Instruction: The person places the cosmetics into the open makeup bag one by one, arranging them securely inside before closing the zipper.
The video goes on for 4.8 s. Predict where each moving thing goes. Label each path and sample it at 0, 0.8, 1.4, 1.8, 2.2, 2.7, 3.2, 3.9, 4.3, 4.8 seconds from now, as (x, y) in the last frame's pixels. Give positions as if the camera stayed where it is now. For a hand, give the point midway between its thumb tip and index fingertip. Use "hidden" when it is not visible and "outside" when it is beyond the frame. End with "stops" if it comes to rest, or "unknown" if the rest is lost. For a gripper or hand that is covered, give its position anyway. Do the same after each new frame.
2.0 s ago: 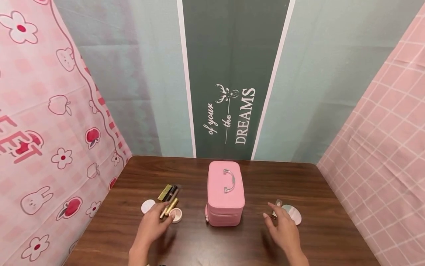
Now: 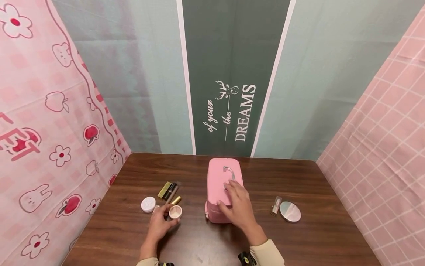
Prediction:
pink makeup case: (224, 190) (224, 191) (225, 191) (225, 191) (226, 191) (226, 191) (227, 191) (229, 192) (231, 192) (234, 192)
small beige cosmetic pot: (175, 212) (176, 213) (175, 212) (176, 212) (177, 209) (181, 205) (187, 201) (194, 198) (195, 194) (200, 191)
left hand: (178, 216) (180, 219) (179, 218) (179, 218) (181, 214) (184, 210) (190, 206) (198, 204) (199, 198) (204, 196)
right hand: (225, 196) (221, 199) (222, 196) (226, 193) (234, 194) (242, 191) (248, 191) (259, 195) (264, 194) (272, 197)

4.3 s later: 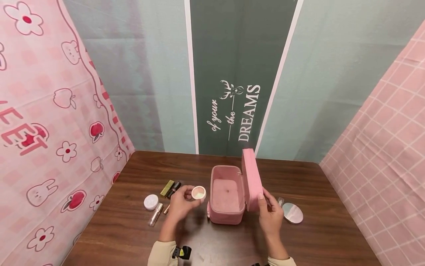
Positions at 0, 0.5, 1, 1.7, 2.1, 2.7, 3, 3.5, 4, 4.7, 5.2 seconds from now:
small beige cosmetic pot: (199, 193) (203, 190) (206, 187) (214, 180) (219, 176) (225, 175) (227, 175) (231, 176) (232, 177) (230, 184) (232, 185)
left hand: (202, 197) (207, 195) (210, 191) (218, 185) (222, 180) (229, 180) (231, 180) (235, 180) (235, 181) (237, 183) (237, 187)
right hand: (267, 195) (275, 197) (283, 196) (277, 199) (278, 201) stops

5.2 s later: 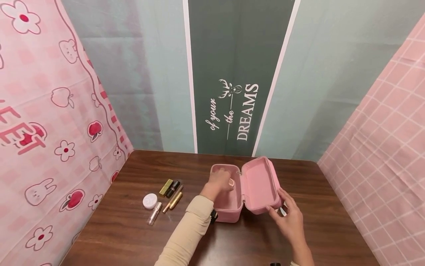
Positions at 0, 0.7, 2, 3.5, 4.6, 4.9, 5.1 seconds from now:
left hand: (235, 186) (231, 190) (211, 196) (173, 206) (155, 205) (152, 205) (150, 205)

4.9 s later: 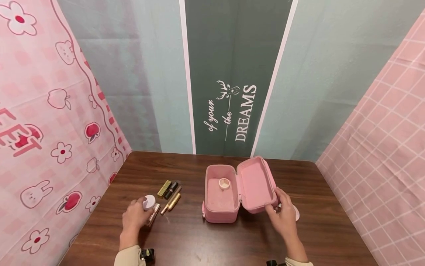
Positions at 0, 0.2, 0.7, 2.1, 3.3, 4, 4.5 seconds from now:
round jar with white lid: (149, 202) (148, 202) (148, 202) (146, 202) (161, 200) (170, 197) (178, 196)
left hand: (150, 207) (148, 206) (146, 206) (147, 206) (163, 204) (173, 201) (181, 200)

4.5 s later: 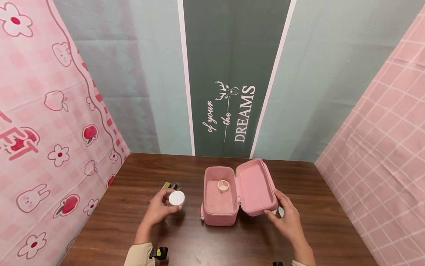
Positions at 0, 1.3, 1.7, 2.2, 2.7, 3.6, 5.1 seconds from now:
round jar with white lid: (177, 199) (195, 191) (199, 189) (202, 188) (206, 188) (216, 187) (228, 191)
left hand: (180, 203) (200, 194) (203, 191) (205, 191) (210, 192) (219, 191) (228, 195)

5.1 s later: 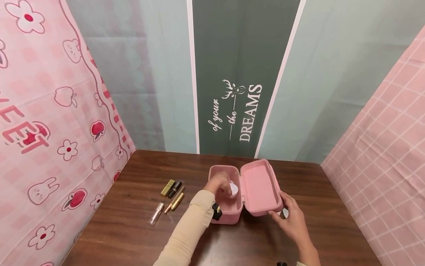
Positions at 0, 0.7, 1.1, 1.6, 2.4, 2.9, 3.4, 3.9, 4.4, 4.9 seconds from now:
left hand: (233, 194) (235, 195) (234, 199) (231, 201) (216, 202) (206, 201) (195, 205) (177, 207) (164, 208) (159, 212)

